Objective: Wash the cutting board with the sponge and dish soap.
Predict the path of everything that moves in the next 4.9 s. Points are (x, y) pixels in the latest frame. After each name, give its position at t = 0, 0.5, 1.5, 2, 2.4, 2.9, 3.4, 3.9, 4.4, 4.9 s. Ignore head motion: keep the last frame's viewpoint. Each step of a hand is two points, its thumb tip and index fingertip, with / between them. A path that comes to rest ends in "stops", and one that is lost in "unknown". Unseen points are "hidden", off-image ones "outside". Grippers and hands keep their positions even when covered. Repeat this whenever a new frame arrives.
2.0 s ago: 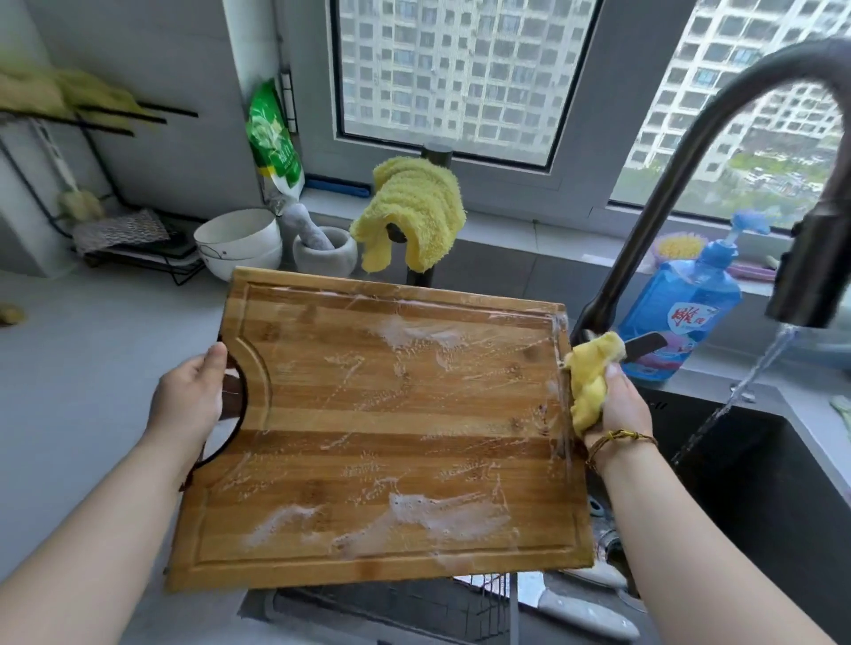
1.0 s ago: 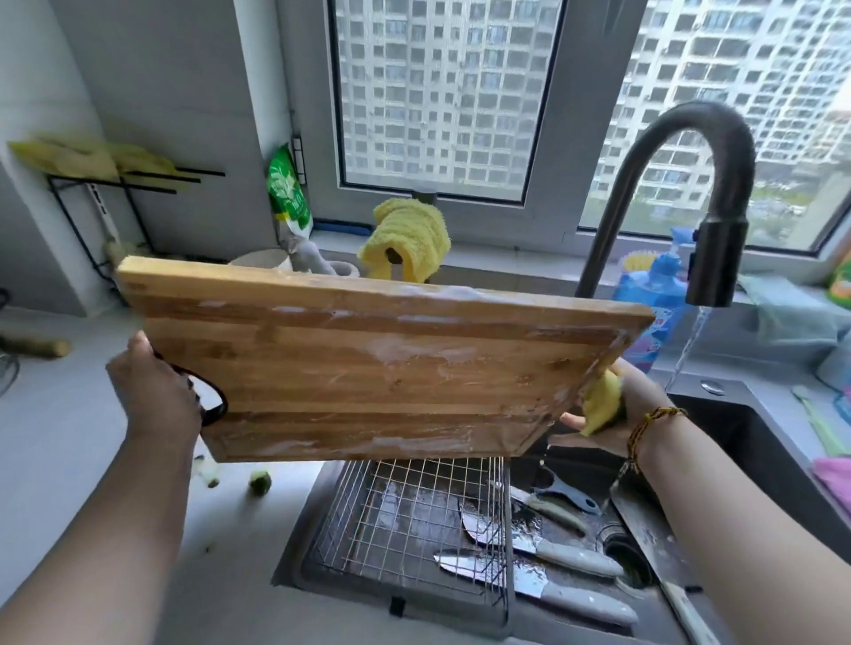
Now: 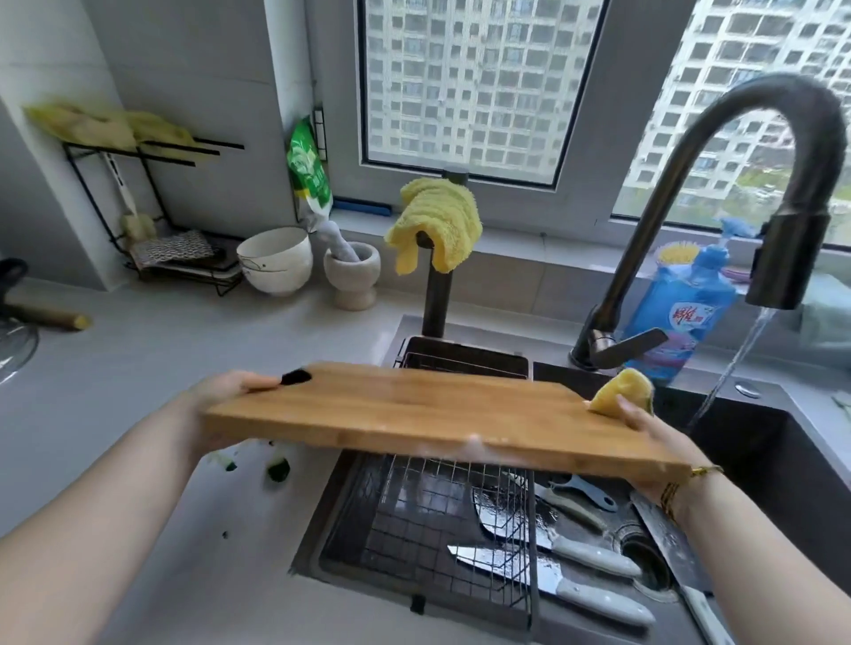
wooden cutting board with black handle: (445, 415) (420, 432) (422, 424) (436, 414) (438, 415) (448, 421) (454, 422) (451, 421) (451, 423) (454, 428)
yellow and green sponge cloth: (622, 395) (577, 440) (391, 372) (401, 326) (388, 319) (395, 371) (358, 431) (339, 464) (376, 476) (498, 468)
left hand: (281, 380)/(292, 396) (295, 408)/(301, 397) (303, 395)/(302, 376) (329, 398)/(321, 373) (328, 402)/(320, 376) (327, 406)/(319, 384) (326, 397)/(322, 379) (327, 401)/(326, 383) (331, 406)/(324, 386) (329, 411)/(320, 393)
right hand: (597, 393)/(587, 405) (554, 437)/(556, 434) (382, 374)/(389, 351) (399, 318)/(403, 323) (383, 313)/(387, 315) (389, 370)/(394, 368) (355, 426)/(356, 413) (328, 474)/(342, 475) (380, 465)/(369, 444) (488, 466)/(488, 456)

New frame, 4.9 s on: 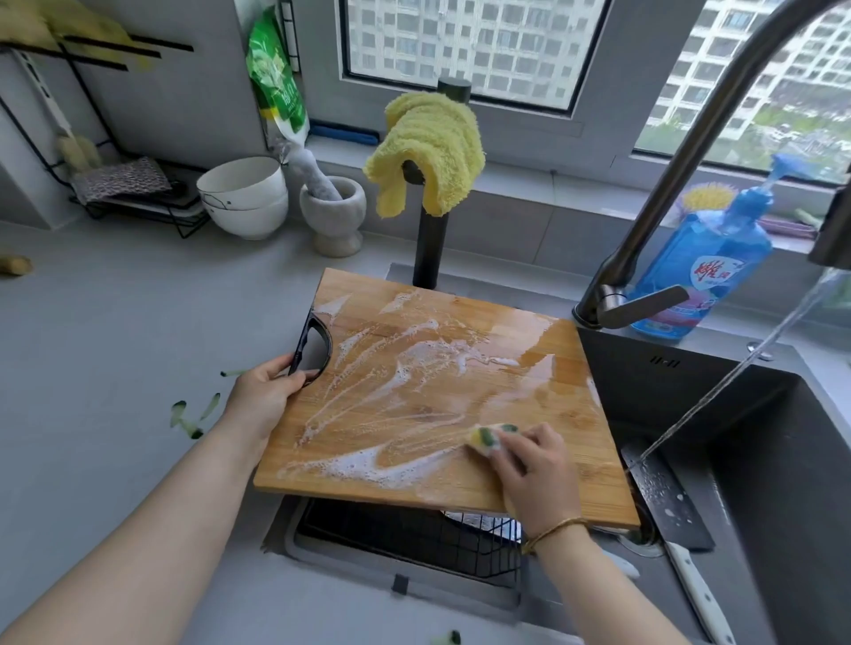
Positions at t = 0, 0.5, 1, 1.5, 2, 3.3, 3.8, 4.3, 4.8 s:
wooden cutting board with black handle: (445, 394) (448, 391) (447, 391) (442, 394) (443, 400) (411, 396) stops
yellow and green sponge cloth: (492, 440) (486, 375) (443, 332) (430, 308) (499, 320) (544, 363) (536, 408) (503, 448) (490, 452)
left hand: (305, 375)/(295, 353) (305, 371)/(295, 350) (304, 365)/(295, 347) (303, 368)/(296, 351) (301, 367)/(294, 352) (270, 363)/(268, 349) stops
right hand: (482, 437)/(482, 427) (485, 361)/(488, 354) (440, 329)/(440, 324) (430, 300)/(429, 296) (496, 312)/(496, 309) (545, 349)/(547, 349) (537, 395)/(538, 395) (499, 436)/(498, 431) (487, 438)/(487, 432)

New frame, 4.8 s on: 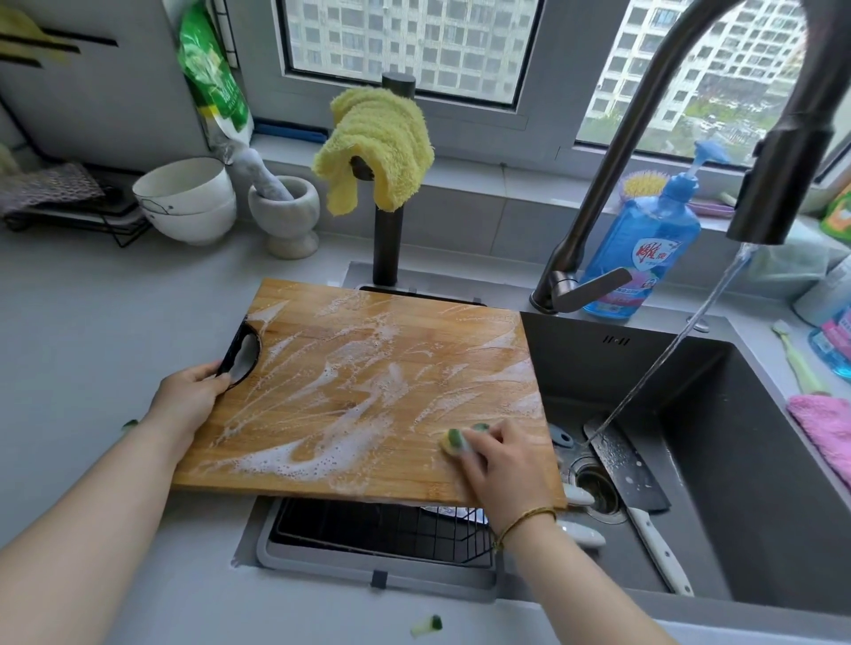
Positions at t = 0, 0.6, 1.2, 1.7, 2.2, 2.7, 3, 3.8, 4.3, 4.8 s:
wooden cutting board with black handle: (375, 388) (400, 398) (632, 418) (681, 420) (670, 418) (675, 429) (658, 420) (652, 364) (649, 366) (660, 377)
yellow and green sponge cloth: (459, 440) (554, 433) (685, 422) (677, 362) (652, 349) (665, 350) (640, 403) (618, 432) (634, 421) (678, 358)
left hand: (231, 371)/(225, 359) (293, 360)/(323, 346) (586, 397)/(583, 349) (652, 391)/(681, 372) (654, 395)/(658, 361) (649, 410)/(659, 376) (617, 400)/(632, 368) (593, 362)/(595, 322) (594, 376)/(602, 331) (614, 398)/(614, 342)
right hand: (455, 427)/(455, 421) (543, 410)/(546, 406) (687, 395)/(693, 400) (680, 340)/(693, 338) (664, 328)/(661, 322) (678, 321)/(672, 320) (653, 376)/(646, 372) (629, 415)/(631, 408) (647, 399)/(642, 393) (694, 340)/(692, 342)

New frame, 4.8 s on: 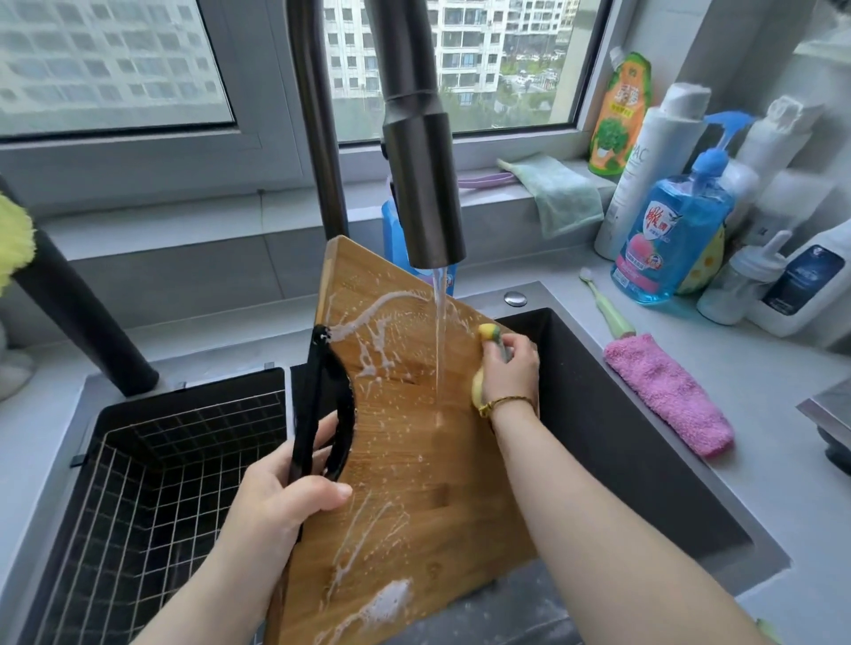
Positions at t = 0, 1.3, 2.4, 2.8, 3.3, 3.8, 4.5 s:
wooden cutting board with black handle: (415, 446) (445, 521) (469, 543) (462, 485) (459, 484) (417, 478) (339, 517)
yellow and green sponge cloth: (487, 359) (576, 441) (683, 618) stops
left hand: (361, 504)/(351, 421) (356, 558)/(368, 445) (415, 521)/(421, 424) (404, 506)/(413, 401) (401, 533)/(410, 412) (391, 458)/(380, 387) (288, 428)/(295, 457)
right hand: (492, 337)/(495, 336) (581, 421)/(577, 426) (463, 331)/(489, 289) (459, 324)/(485, 296) (464, 353)/(490, 331) (458, 333)/(477, 338) (332, 379)/(395, 308)

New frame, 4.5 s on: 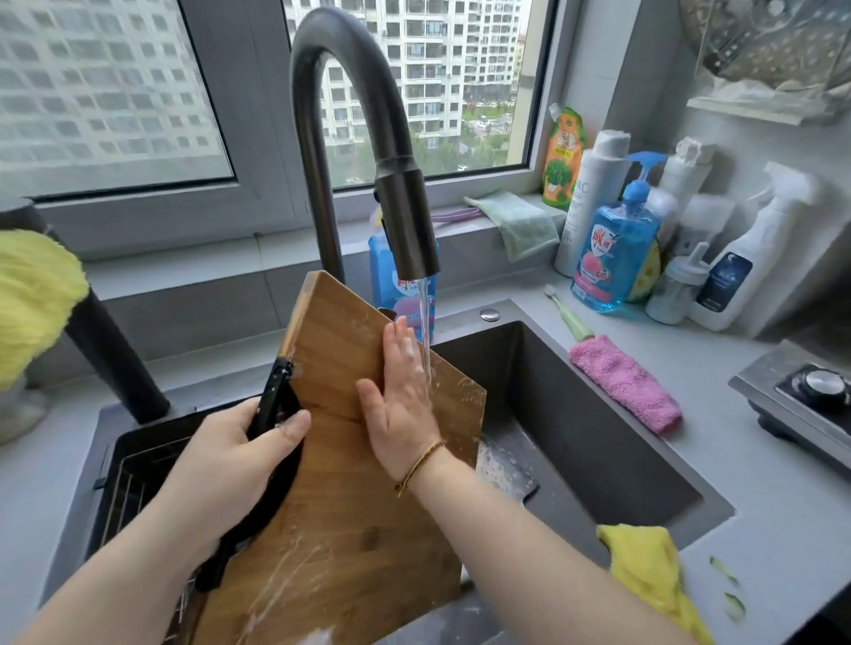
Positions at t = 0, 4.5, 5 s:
right hand: (346, 368)/(389, 315) (401, 432)/(413, 402) unknown

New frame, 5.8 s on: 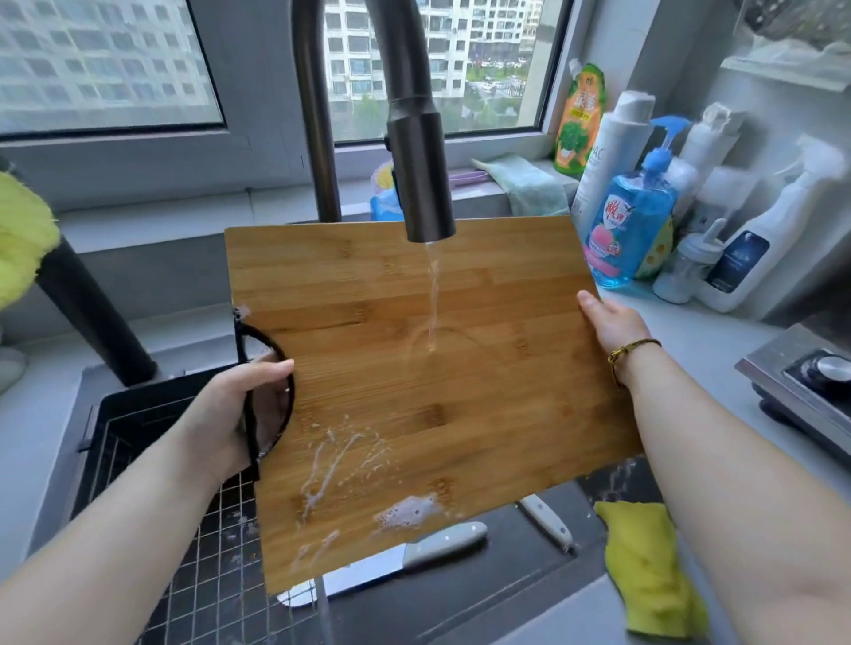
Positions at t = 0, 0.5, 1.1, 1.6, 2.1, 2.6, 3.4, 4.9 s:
wooden cutting board with black handle: (436, 375) (425, 376) (458, 374) (437, 368) (414, 393) (425, 359) (554, 393) (346, 426)
left hand: (316, 355)/(334, 359) (327, 416)/(358, 370) (406, 408)/(422, 371) (376, 411)/(397, 369) (332, 428)/(359, 385) (314, 394)/(318, 373) (402, 434)/(400, 437) (46, 354)/(98, 368)
right hand: (578, 287)/(592, 295) (535, 314)/(563, 301) (459, 404)/(484, 387) (444, 385)/(476, 367) (534, 391)/(562, 398) (560, 303)/(588, 314) (666, 293)/(713, 307) (525, 406)/(536, 417)

